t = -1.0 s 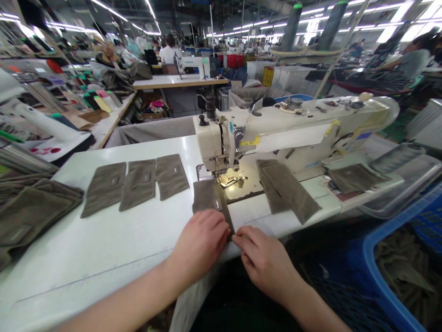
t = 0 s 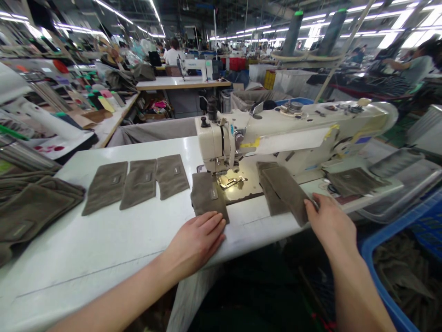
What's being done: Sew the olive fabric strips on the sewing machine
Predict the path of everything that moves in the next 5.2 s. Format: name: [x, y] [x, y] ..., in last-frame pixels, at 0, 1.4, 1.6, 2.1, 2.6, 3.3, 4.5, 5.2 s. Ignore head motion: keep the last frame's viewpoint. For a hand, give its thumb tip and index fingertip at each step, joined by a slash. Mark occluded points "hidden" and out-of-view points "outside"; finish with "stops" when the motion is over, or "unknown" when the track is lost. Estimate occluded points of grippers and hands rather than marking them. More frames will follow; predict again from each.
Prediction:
olive fabric piece with label: [209, 199] [202, 179] [201, 175] [197, 170] [195, 167] [172, 177] [166, 181] [163, 182]
olive fabric piece with label: [287, 193] [291, 200] [292, 201] [292, 202] [274, 215] [265, 242] [259, 211] [214, 211]
left hand: [224, 235]/[227, 223] [218, 201]/[220, 196] [217, 197]/[220, 193] [216, 189]/[218, 185] [213, 189]/[218, 183] [193, 207]/[201, 195] [179, 201]/[184, 199] [172, 202]/[177, 201]
right hand: [309, 199]/[312, 196] [319, 205]/[320, 204] [318, 205]/[320, 205] [319, 206]/[320, 205] [296, 216]/[298, 213] [303, 250]/[291, 253] [275, 208]/[280, 199] [166, 161]/[173, 156]

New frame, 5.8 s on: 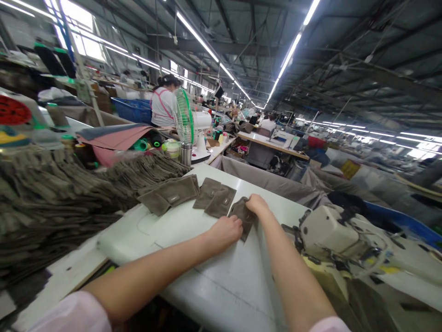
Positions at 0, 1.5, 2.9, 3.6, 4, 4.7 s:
olive fabric piece with label: [242, 217] [210, 199] [217, 192] stops
stack of olive fabric pieces: [171, 194] [174, 193] [184, 193] [177, 193] [161, 224] [190, 225]
left hand: [236, 234]/[235, 236] [159, 198]/[155, 190] [174, 195]/[171, 194] [171, 191]/[165, 187] [156, 221]/[147, 215] [172, 241]/[162, 234]
right hand: [244, 203]/[248, 200] [201, 179]/[204, 178] [200, 173]/[203, 173] [188, 182]/[193, 180] [180, 208]/[184, 200] [207, 226]/[211, 220]

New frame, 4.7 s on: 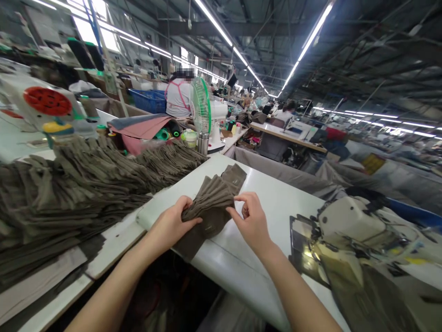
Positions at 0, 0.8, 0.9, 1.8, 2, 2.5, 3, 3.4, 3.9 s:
stack of olive fabric pieces: [210, 207] [225, 220] [227, 221] [234, 224] [235, 227] [241, 237] [212, 280] [202, 290] [221, 250]
left hand: [198, 217]/[190, 211] [207, 233]/[201, 229] [207, 236]/[202, 231] [208, 233]/[205, 229] [206, 234]/[206, 229] [207, 243]/[210, 237] [213, 281]/[205, 253] [198, 298]/[204, 243] [221, 250]/[211, 221]
right hand: [230, 207]/[234, 201] [247, 235]/[255, 225] [248, 238]/[255, 224] [263, 252]/[260, 252] [270, 254]/[274, 250] [274, 249]/[273, 251] [243, 285]/[244, 257] [226, 240]/[224, 236] [225, 238]/[228, 238]

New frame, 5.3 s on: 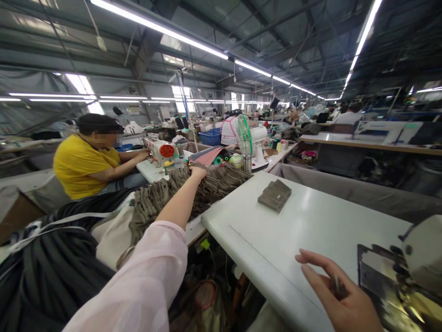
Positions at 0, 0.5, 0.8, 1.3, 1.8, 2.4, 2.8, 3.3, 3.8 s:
olive fabric piece with label: [275, 196] [275, 196] [275, 196] [280, 190] [275, 186] [278, 194] [281, 187] [276, 189] [254, 182]
left hand: [214, 171]/[211, 167] [209, 173]/[204, 167] [211, 174]/[205, 174] [268, 202]/[275, 194] [274, 179]/[274, 181] [276, 204]/[281, 203] [282, 207]/[287, 205] [283, 206]/[283, 196] [292, 212]/[290, 208]
right hand: [303, 266]/[300, 258] [319, 279]/[311, 271] [329, 303]/[320, 294] outside outside [287, 192]/[288, 196] [289, 184]/[291, 185] [288, 206]/[290, 203] outside

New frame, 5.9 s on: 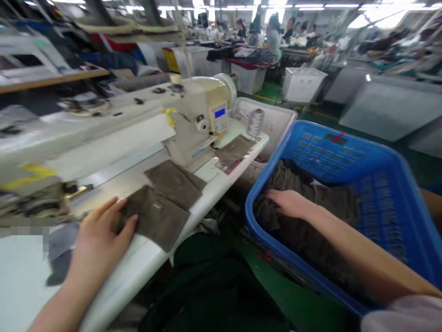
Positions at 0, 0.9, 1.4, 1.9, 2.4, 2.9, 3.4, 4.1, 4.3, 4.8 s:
olive fabric piece with label: [155, 216] [117, 246] outside outside [54, 331] outside [49, 319] [52, 314] [52, 312] [41, 317]
left hand: [133, 215]/[128, 198] [83, 235]/[88, 225] outside/[8, 304] [5, 300]/[40, 285] [76, 251]/[70, 262] [74, 247]/[75, 251] [76, 240]/[77, 246] [77, 237]/[77, 244] [77, 236]/[77, 244] [59, 252]/[55, 246]
right hand: [280, 208]/[264, 198] [174, 225]/[186, 227] [129, 284]/[149, 279] [137, 289]/[154, 283] [118, 310]/[131, 294] [124, 305]/[100, 322] [124, 301]/[114, 311] [128, 298]/[116, 309] [130, 298]/[117, 308] [133, 296]/[114, 308]

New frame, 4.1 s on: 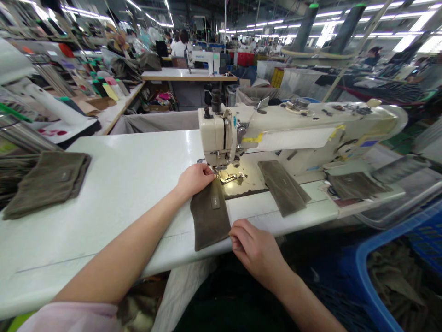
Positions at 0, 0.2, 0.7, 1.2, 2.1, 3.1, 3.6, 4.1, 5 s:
olive fabric piece with label: [210, 213] [209, 212] [210, 211] [208, 203] [205, 182] [199, 165] [197, 163] [158, 168] [156, 171]
olive fabric piece with label: [283, 186] [283, 186] [283, 186] [283, 186] [282, 185] [281, 187] [280, 180] [259, 214] [212, 221]
left hand: [213, 176]/[209, 179] [213, 175]/[209, 179] [209, 179]/[206, 174] [214, 244]/[225, 231] [217, 213]/[221, 205] [215, 183]/[216, 180] [214, 182]/[217, 178] [178, 193]/[182, 185] [216, 183]/[213, 185]
right hand: [237, 239]/[230, 240] [235, 239]/[229, 240] [238, 240]/[226, 237] [239, 239]/[227, 237] [287, 201]/[294, 198] [291, 196]/[297, 196] [296, 185]/[297, 189] [271, 214]/[276, 213] [233, 244]/[230, 243]

